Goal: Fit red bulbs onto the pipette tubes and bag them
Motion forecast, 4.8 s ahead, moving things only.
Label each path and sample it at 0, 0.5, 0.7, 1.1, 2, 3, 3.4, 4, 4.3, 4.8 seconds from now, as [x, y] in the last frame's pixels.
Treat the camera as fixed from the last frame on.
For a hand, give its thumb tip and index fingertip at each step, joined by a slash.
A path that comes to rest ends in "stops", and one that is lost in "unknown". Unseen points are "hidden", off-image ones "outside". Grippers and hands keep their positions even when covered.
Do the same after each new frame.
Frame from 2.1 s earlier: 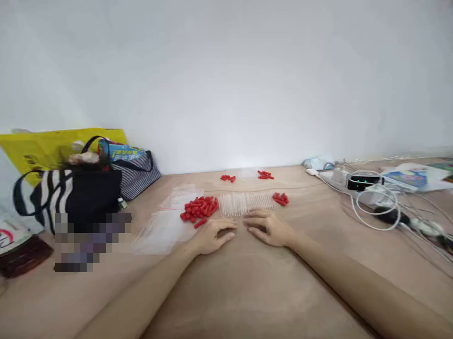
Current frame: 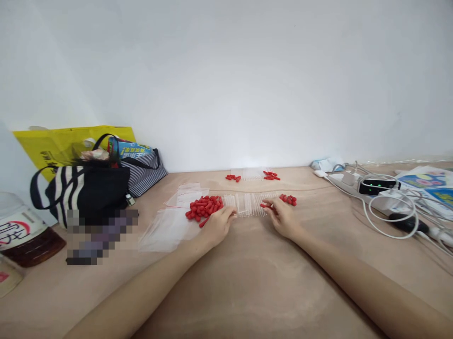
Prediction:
red rubber bulb: [265, 205] [252, 216] [253, 216] [254, 219] [253, 225] [255, 217] [255, 221] [257, 224] stops
clear pipette tube: [239, 214] [241, 218] [242, 218] [242, 220] [243, 224] [244, 218] [244, 222] stops
left hand: [233, 216]/[237, 216] [233, 220]/[240, 220] [233, 220]/[241, 220] [236, 222]/[242, 221] [235, 227]/[242, 225] [237, 221]/[242, 219] [237, 223]/[244, 221] [238, 225]/[244, 224] [240, 225]/[245, 223] [242, 225]/[242, 226]
right hand: [267, 209]/[263, 205] [255, 219]/[247, 216] [254, 219]/[247, 218] [252, 224]/[248, 225] [253, 228]/[249, 228] [253, 220]/[250, 220] [252, 223]/[251, 226] [253, 228]/[251, 228] [252, 226]/[251, 226] [254, 229]/[252, 228]

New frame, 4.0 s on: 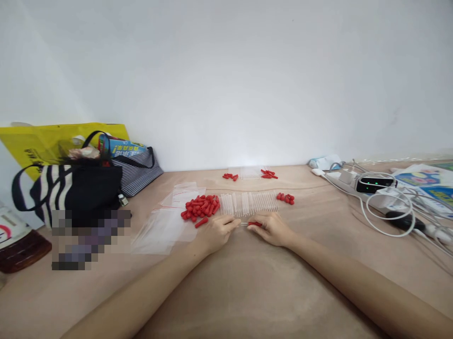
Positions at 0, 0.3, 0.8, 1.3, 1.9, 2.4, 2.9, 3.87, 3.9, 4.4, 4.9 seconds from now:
red rubber bulb: [254, 224] [254, 222] [256, 223] [255, 224] [252, 205] [255, 198] [280, 192] [277, 192] stops
clear pipette tube: [243, 223] [243, 223] [243, 223] [244, 224] [242, 216] [248, 214] hidden hidden hidden hidden hidden
left hand: [235, 226]/[241, 224] [236, 225]/[242, 223] [238, 225]/[238, 226] [241, 227]/[241, 228] [240, 222]/[241, 224] [242, 222]/[241, 224] [214, 222]/[212, 218] [208, 220]/[214, 213] [210, 220]/[215, 214] [236, 202]/[233, 202] [237, 195]/[234, 194]
right hand: [250, 228]/[248, 228] [249, 226]/[248, 226] [250, 229]/[249, 228] [250, 229]/[247, 229] [245, 214]/[247, 218] [246, 209]/[243, 215] [280, 196]/[283, 202] [279, 190]/[277, 189] [279, 188]/[278, 188] [261, 221]/[261, 222] [268, 212]/[261, 203]

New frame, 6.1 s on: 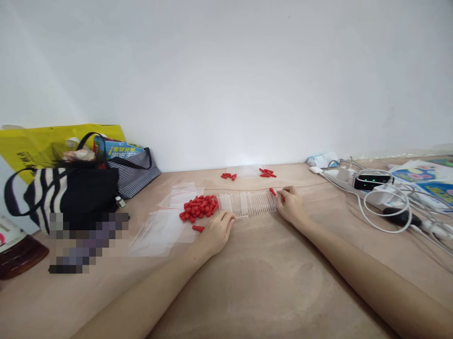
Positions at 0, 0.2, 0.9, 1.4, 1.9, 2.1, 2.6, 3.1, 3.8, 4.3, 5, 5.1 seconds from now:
red rubber bulb: hidden [263, 205] [252, 216] [251, 222] [252, 224] [253, 226] [253, 226] [256, 221] [258, 193] [278, 187] [276, 190] [276, 190]
clear pipette tube: [240, 218] [239, 216] [240, 217] [242, 222] [242, 224] [243, 225] [244, 227] [242, 223] [251, 211] [286, 202] hidden hidden
left hand: [232, 220]/[236, 222] [231, 220]/[235, 221] [232, 221]/[237, 219] [235, 223]/[238, 224] [235, 225]/[240, 226] [237, 227]/[240, 228] [239, 228]/[242, 230] [236, 224]/[236, 225] [242, 228]/[242, 226] [241, 229]/[241, 231] stops
right hand: [279, 195]/[274, 196] [263, 209]/[256, 198] [251, 221]/[245, 219] [251, 224]/[243, 224] [251, 228]/[245, 228] [250, 229]/[246, 230] [249, 230]/[245, 232] [251, 226]/[250, 225] [255, 197]/[254, 193] [275, 190]/[276, 187] [281, 187]/[286, 186] unknown

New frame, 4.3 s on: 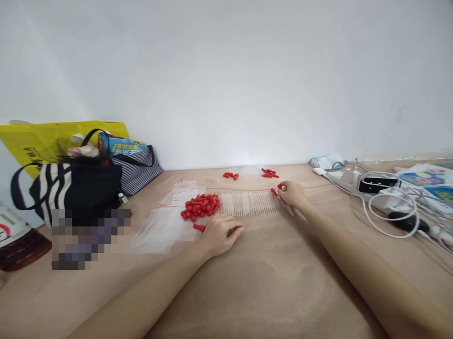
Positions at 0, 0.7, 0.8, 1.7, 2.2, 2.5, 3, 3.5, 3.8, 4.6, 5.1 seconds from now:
right hand: [278, 191]/[278, 188] [283, 188]/[288, 186] unknown

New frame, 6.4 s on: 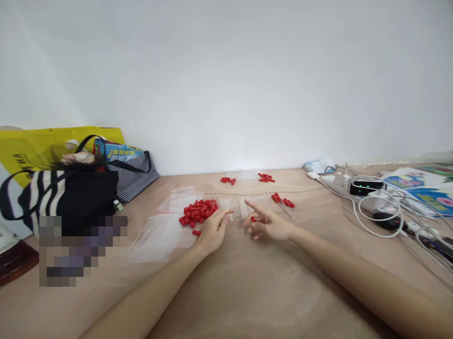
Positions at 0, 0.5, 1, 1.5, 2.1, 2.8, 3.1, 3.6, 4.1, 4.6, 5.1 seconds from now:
red rubber bulb: [254, 219] [252, 223] [253, 222] [254, 225] [254, 230] [255, 225] [255, 212] [277, 194] stops
clear pipette tube: [234, 215] [241, 223] [242, 223] [244, 225] [244, 229] [244, 226] [243, 222] [282, 209] hidden hidden hidden
left hand: [230, 215]/[236, 213] [237, 227]/[244, 225] [236, 226]/[243, 225] [235, 229]/[245, 227] [233, 232]/[242, 230] [235, 231]/[244, 225] [242, 227]/[243, 226] [243, 233]/[245, 233] [245, 235]/[247, 241] stops
right hand: [250, 227]/[243, 204] [247, 229]/[243, 225] [248, 227]/[243, 226] [249, 228]/[243, 229] [250, 234]/[246, 235] [248, 229]/[244, 228] [245, 220]/[246, 222] [274, 198]/[274, 193] [277, 206]/[288, 211] [282, 198]/[287, 203] [285, 200]/[287, 203]

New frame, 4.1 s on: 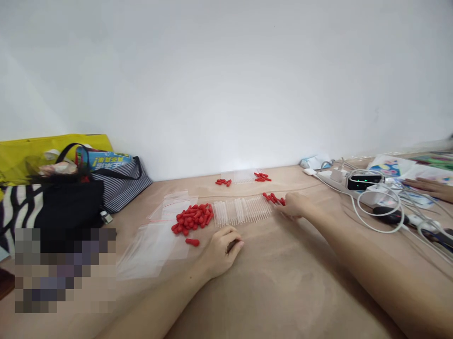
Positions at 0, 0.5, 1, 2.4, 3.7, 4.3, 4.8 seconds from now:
red rubber bulb: hidden hidden hidden [236, 230] [235, 230] [223, 221] [227, 223]
left hand: [241, 242]/[243, 248] [243, 243]/[244, 249] [242, 243]/[244, 249] [237, 234]/[239, 233] [236, 233]/[238, 234] [228, 224]/[229, 221] [233, 226]/[233, 224]
right hand: [274, 207]/[286, 212] [279, 198]/[285, 204] [283, 200]/[285, 203] [270, 200]/[268, 202] [265, 199]/[266, 205] [255, 228]/[255, 232] [242, 238]/[239, 236]

